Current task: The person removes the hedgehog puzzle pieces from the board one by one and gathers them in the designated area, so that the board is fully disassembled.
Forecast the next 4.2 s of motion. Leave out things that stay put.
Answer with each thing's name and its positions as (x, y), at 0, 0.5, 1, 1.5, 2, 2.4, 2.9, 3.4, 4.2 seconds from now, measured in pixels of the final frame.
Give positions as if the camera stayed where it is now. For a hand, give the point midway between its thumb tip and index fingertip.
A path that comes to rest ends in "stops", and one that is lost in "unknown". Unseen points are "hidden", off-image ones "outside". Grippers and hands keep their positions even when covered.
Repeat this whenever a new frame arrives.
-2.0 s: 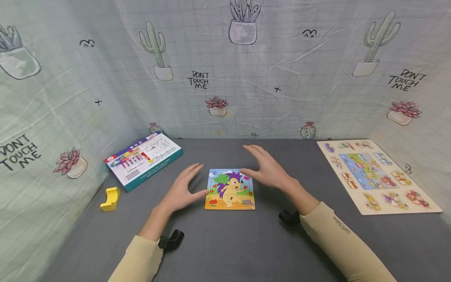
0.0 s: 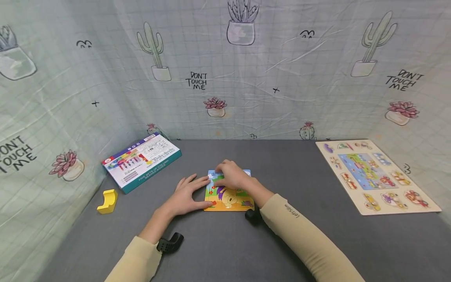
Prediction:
blue sky and green leaf corner puzzle piece: (216, 178) (216, 178) (216, 177) (215, 176) (215, 176) (221, 172) (235, 166) (248, 162) (257, 167)
right hand: (212, 179) (212, 177) (213, 178) (212, 175) (213, 172) (218, 168) (233, 163) (246, 160) (255, 164)

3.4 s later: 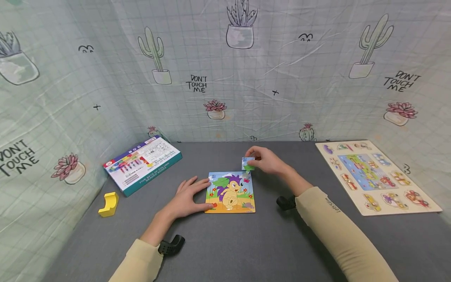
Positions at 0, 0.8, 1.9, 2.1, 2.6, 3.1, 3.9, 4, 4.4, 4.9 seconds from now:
blue sky and green leaf corner puzzle piece: (248, 164) (258, 168) stops
right hand: (246, 161) (255, 165) (256, 169) (256, 169) (254, 164) (243, 163) (227, 175) (227, 177) stops

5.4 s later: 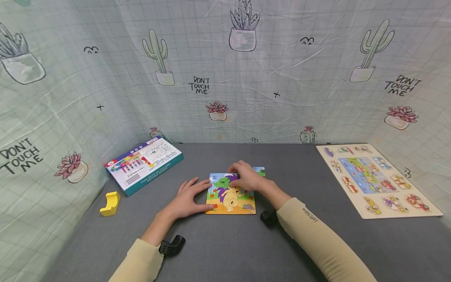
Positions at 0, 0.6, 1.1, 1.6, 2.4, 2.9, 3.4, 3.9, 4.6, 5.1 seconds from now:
green leaf and purple spines puzzle piece: (231, 179) (230, 179) (230, 178) (230, 179) (232, 174) (240, 169) (253, 168) (264, 167) (272, 170) (273, 170)
right hand: (227, 179) (227, 178) (228, 177) (228, 175) (231, 170) (240, 165) (252, 165) (264, 164) (271, 166) (272, 168)

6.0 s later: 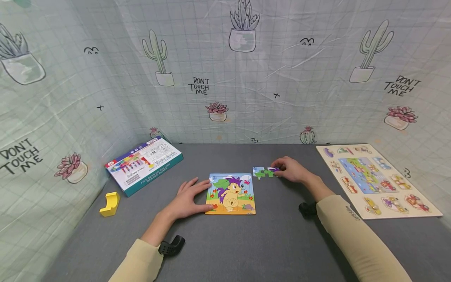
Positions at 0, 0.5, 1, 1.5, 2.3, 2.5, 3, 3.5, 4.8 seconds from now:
right hand: (272, 171) (273, 167) (267, 160) (252, 166) (239, 182) (239, 183) (239, 182) (239, 181) (239, 176)

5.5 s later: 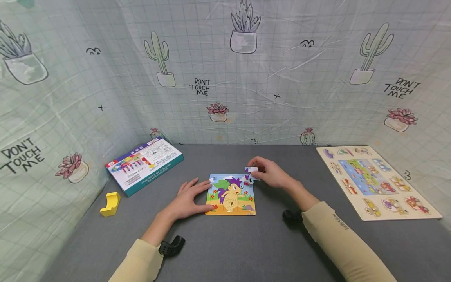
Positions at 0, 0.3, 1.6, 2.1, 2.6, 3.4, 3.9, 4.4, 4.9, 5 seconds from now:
pink butterfly corner puzzle piece: (252, 173) (258, 172) (290, 173) stops
right hand: (249, 171) (256, 170) (288, 170) (290, 169) (289, 170) (290, 169) (286, 163) (267, 166) (243, 167) (238, 167)

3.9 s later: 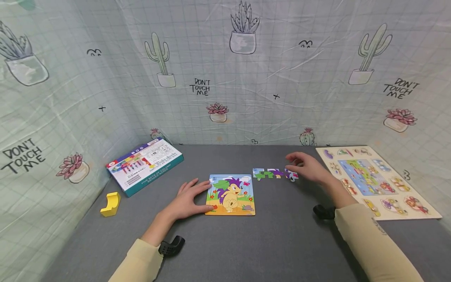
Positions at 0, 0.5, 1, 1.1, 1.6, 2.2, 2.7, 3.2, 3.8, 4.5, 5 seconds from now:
right hand: (285, 163) (267, 166) (242, 167) (238, 167) (222, 177) (218, 189) (218, 193) (218, 191) (219, 190) (219, 187) (224, 184)

